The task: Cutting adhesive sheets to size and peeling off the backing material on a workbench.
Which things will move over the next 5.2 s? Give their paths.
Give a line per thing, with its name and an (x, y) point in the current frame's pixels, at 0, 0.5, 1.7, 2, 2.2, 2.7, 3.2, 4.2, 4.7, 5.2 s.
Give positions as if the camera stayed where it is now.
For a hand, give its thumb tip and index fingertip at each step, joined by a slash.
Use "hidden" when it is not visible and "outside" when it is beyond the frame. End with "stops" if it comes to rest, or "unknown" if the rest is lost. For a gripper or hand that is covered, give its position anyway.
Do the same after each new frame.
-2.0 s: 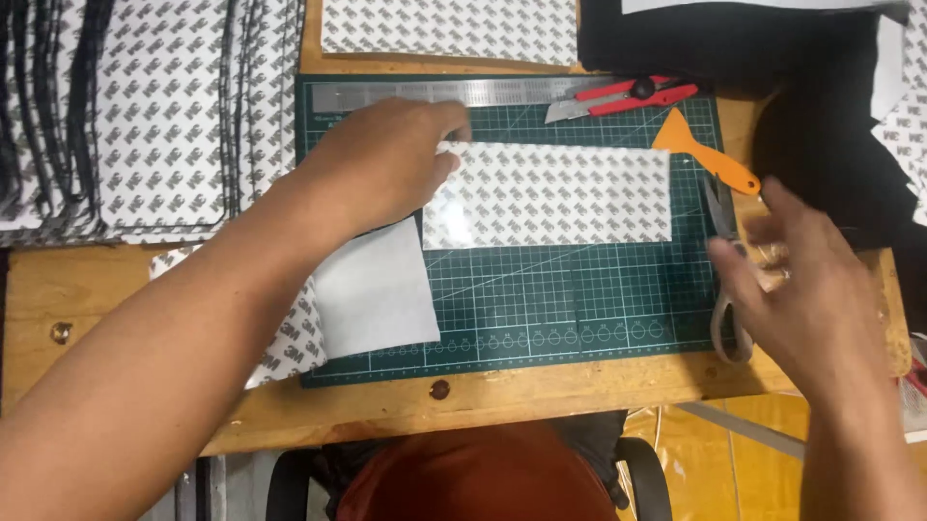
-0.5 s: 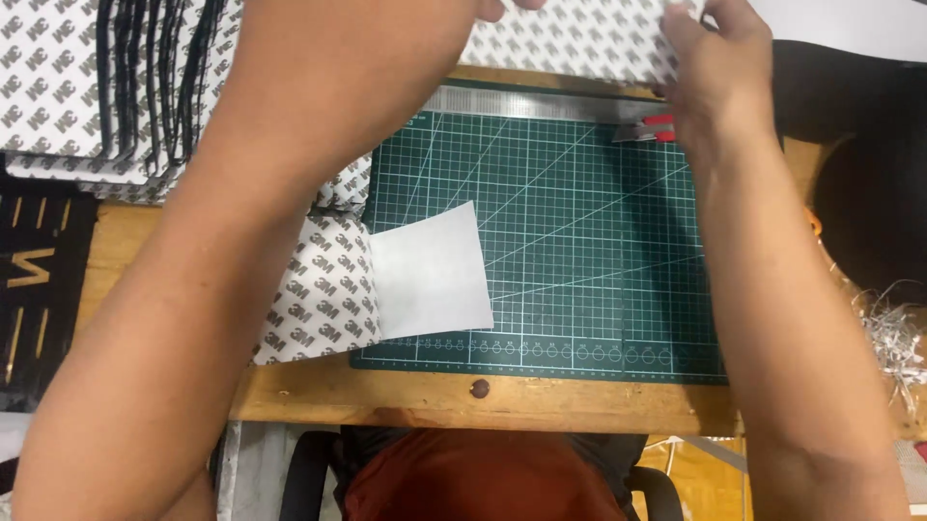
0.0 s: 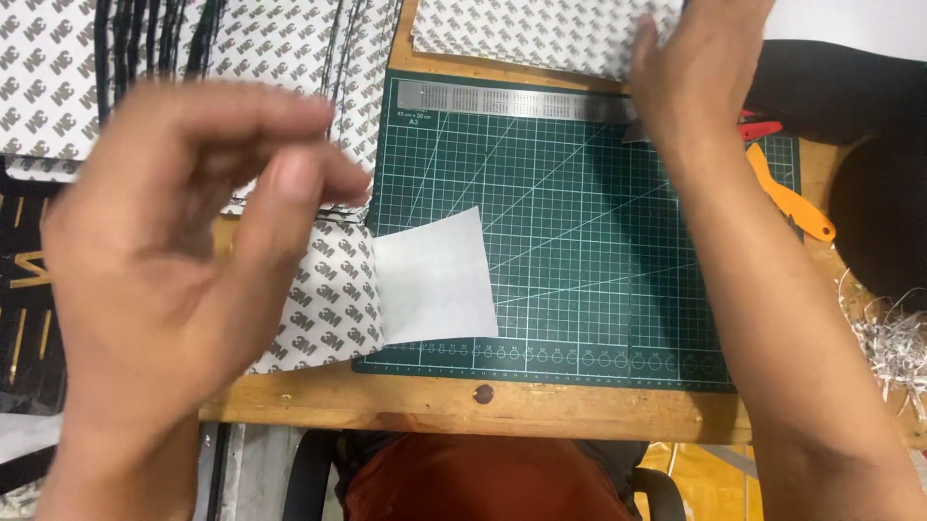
cut 3M adhesive sheet: (543, 29) (578, 105) (578, 105) (578, 105) (578, 105) (578, 105) (578, 105) hidden hidden hidden
wide roll of 3M tape: (319, 294) (319, 294) (276, 291) (267, 288) (251, 292) (243, 284) (234, 280) (239, 281) (245, 282) (248, 280)
left hand: (293, 164)/(299, 129) (370, 364)/(303, 267) (275, 338)/(279, 303) (320, 348)/(227, 301) (214, 345)/(203, 311) (190, 345)/(168, 299) (189, 342)/(147, 298) (224, 344)/(158, 307) (230, 345)/(163, 306) (239, 345)/(167, 307)
right hand: (638, 12)/(680, 7) (548, 117)/(555, 129) (524, 299)/(528, 311) (565, 305)/(561, 315) (583, 315)/(584, 332) (645, 323)/(643, 339) (685, 322)/(680, 338) (727, 323)/(730, 333) (724, 324)/(732, 337) (723, 323)/(729, 341)

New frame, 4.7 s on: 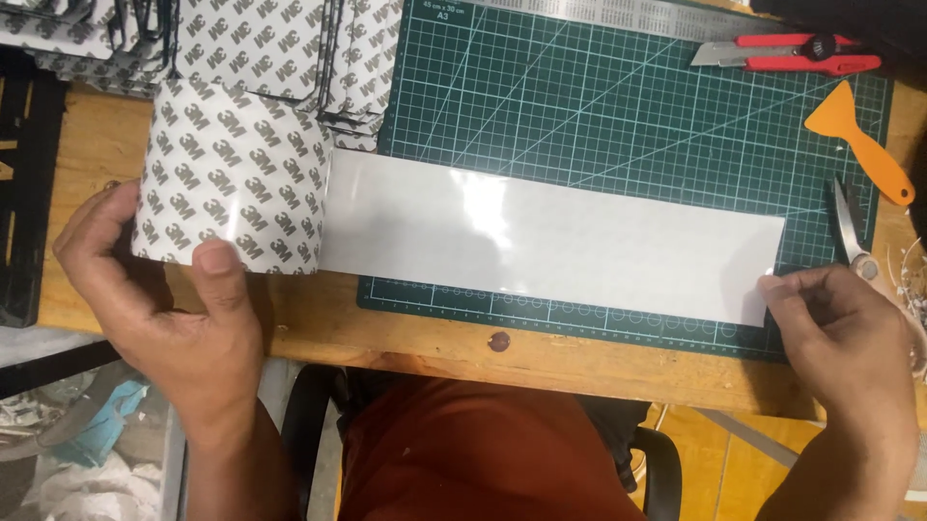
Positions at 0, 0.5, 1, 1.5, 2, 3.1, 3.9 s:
wide roll of 3M tape: (233, 178) (239, 175) (234, 181) (241, 184) (260, 181) (286, 185) (296, 183)
left hand: (213, 246)/(130, 194) (224, 246)/(134, 195) (203, 247)/(135, 199) (218, 251)/(143, 200) (245, 250)/(161, 199) (273, 246)/(182, 199) (296, 256)/(195, 199)
right hand: (771, 279)/(777, 294) (772, 277)/(773, 297) (773, 277)/(777, 295) (774, 279)/(781, 295) (780, 284)/(790, 296) (843, 279)/(855, 286) (813, 288)/(813, 288)

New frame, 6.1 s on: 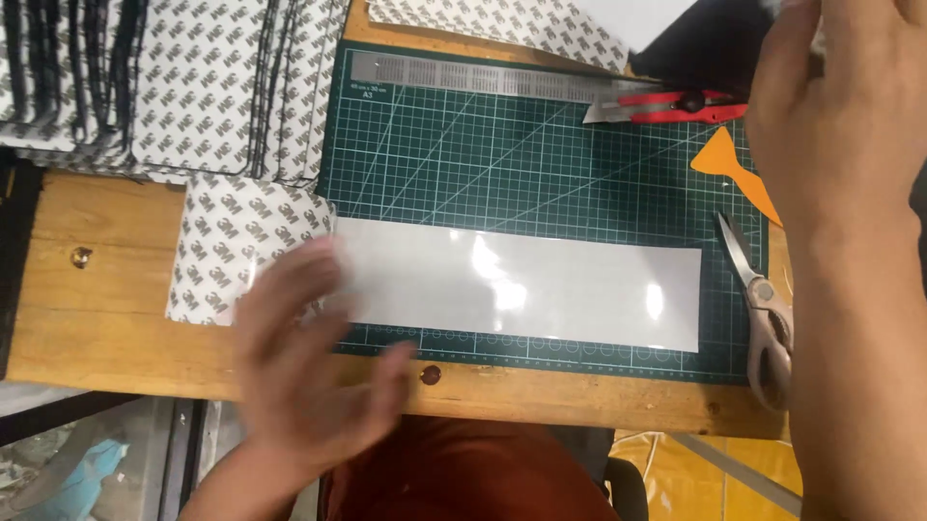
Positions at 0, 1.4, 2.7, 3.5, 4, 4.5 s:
glossy 3M backing paper sheet: (652, 17) (524, 238) (557, 279) (549, 281) stops
left hand: (403, 345)/(359, 297) (364, 255)/(336, 249) (402, 280)/(390, 268) (415, 278)/(398, 277) (428, 280)/(413, 277) (433, 280)/(416, 274)
right hand: outside/(812, 6) (756, 238)/(763, 234) (718, 328)/(726, 316) (711, 333)/(704, 330) (703, 337)/(696, 336) (704, 337)/(690, 333)

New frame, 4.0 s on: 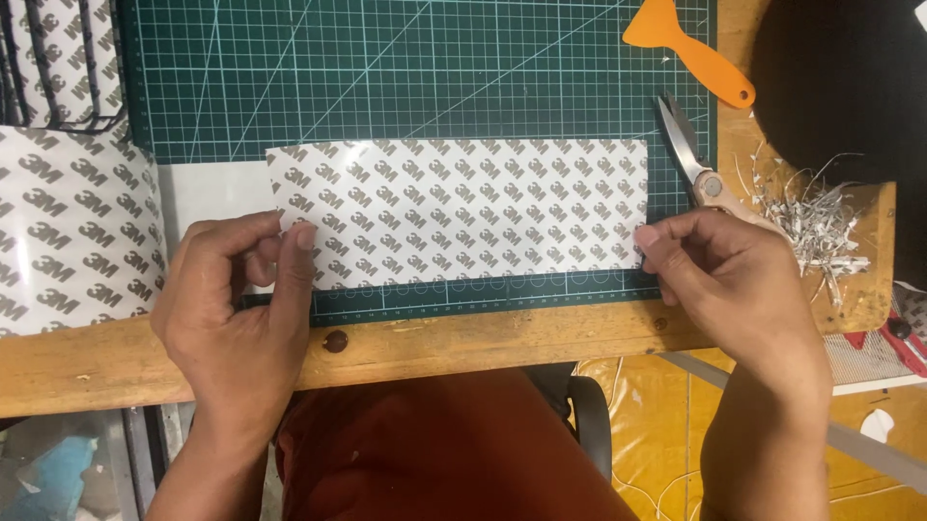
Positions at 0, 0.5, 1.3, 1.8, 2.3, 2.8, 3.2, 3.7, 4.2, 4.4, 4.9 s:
glossy 3M backing paper sheet: (463, 210) (463, 212) (465, 212) (466, 210) (474, 213) (477, 212) (482, 213) stops
left hand: (302, 226)/(278, 225) (311, 225)/(285, 221) (316, 226)/(291, 224) (315, 227)/(291, 226) (322, 233)/(300, 229) (325, 235)/(312, 237) (331, 235)/(314, 240) stops

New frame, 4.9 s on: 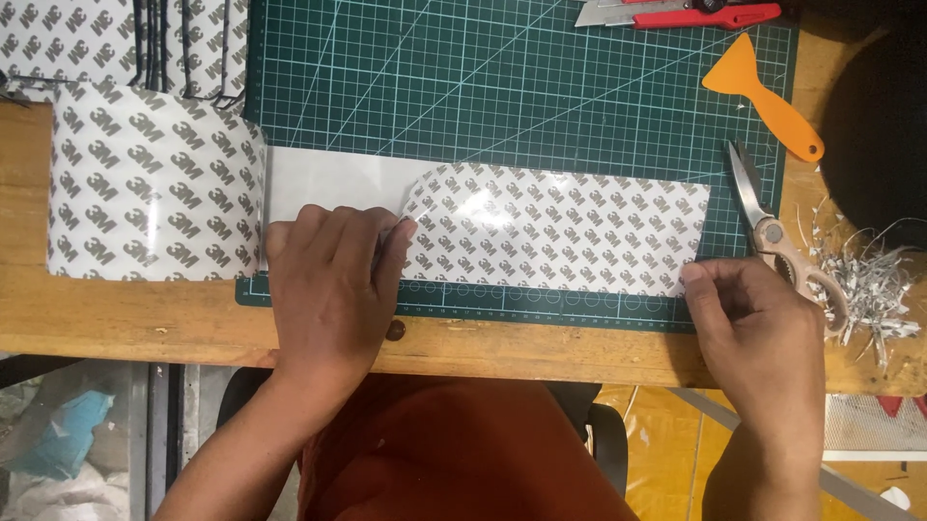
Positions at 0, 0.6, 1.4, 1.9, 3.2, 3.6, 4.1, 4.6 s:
left hand: (408, 224)/(390, 239) (410, 220)/(390, 235) (411, 222)/(392, 232) (412, 222)/(390, 231) (439, 229)/(406, 214) (474, 260)/(459, 210) (409, 251)/(452, 212) (418, 269)/(449, 211)
right hand: (692, 275)/(696, 283) (691, 275)/(695, 281) (688, 272)/(702, 282) (688, 282)/(678, 220) (707, 265)/(734, 220) (620, 281)/(619, 238) (664, 294)/(640, 246) (683, 282)/(725, 242)

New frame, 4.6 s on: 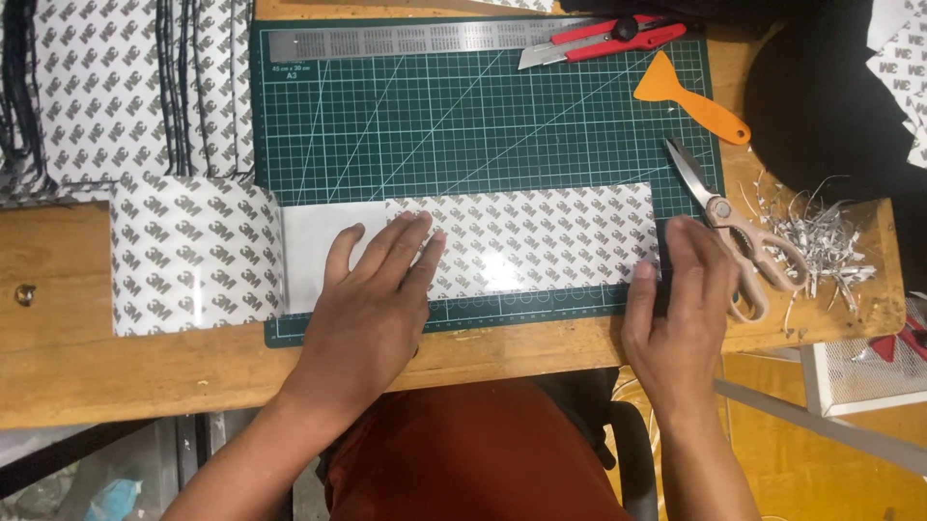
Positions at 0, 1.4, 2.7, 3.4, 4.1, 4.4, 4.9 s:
wide roll of 3M tape: (197, 255) (197, 255) (197, 255) (197, 255) (153, 246) (153, 251) (175, 254)
glossy 3M backing paper sheet: (521, 243) (533, 242) (528, 238) (533, 238) (556, 237) (565, 239) (581, 237)
left hand: (418, 293)/(437, 237) (425, 294)/(439, 239) (442, 300)/(438, 258) (358, 295)/(340, 235) (216, 300)/(176, 231) (169, 297)/(139, 235) (197, 310)/(170, 240)
right hand: (647, 264)/(673, 223) (667, 256)/(719, 222) (551, 287)/(548, 249) (530, 282)/(533, 245) (553, 280)/(553, 250) (563, 279)/(561, 249) (584, 274)/(579, 245)

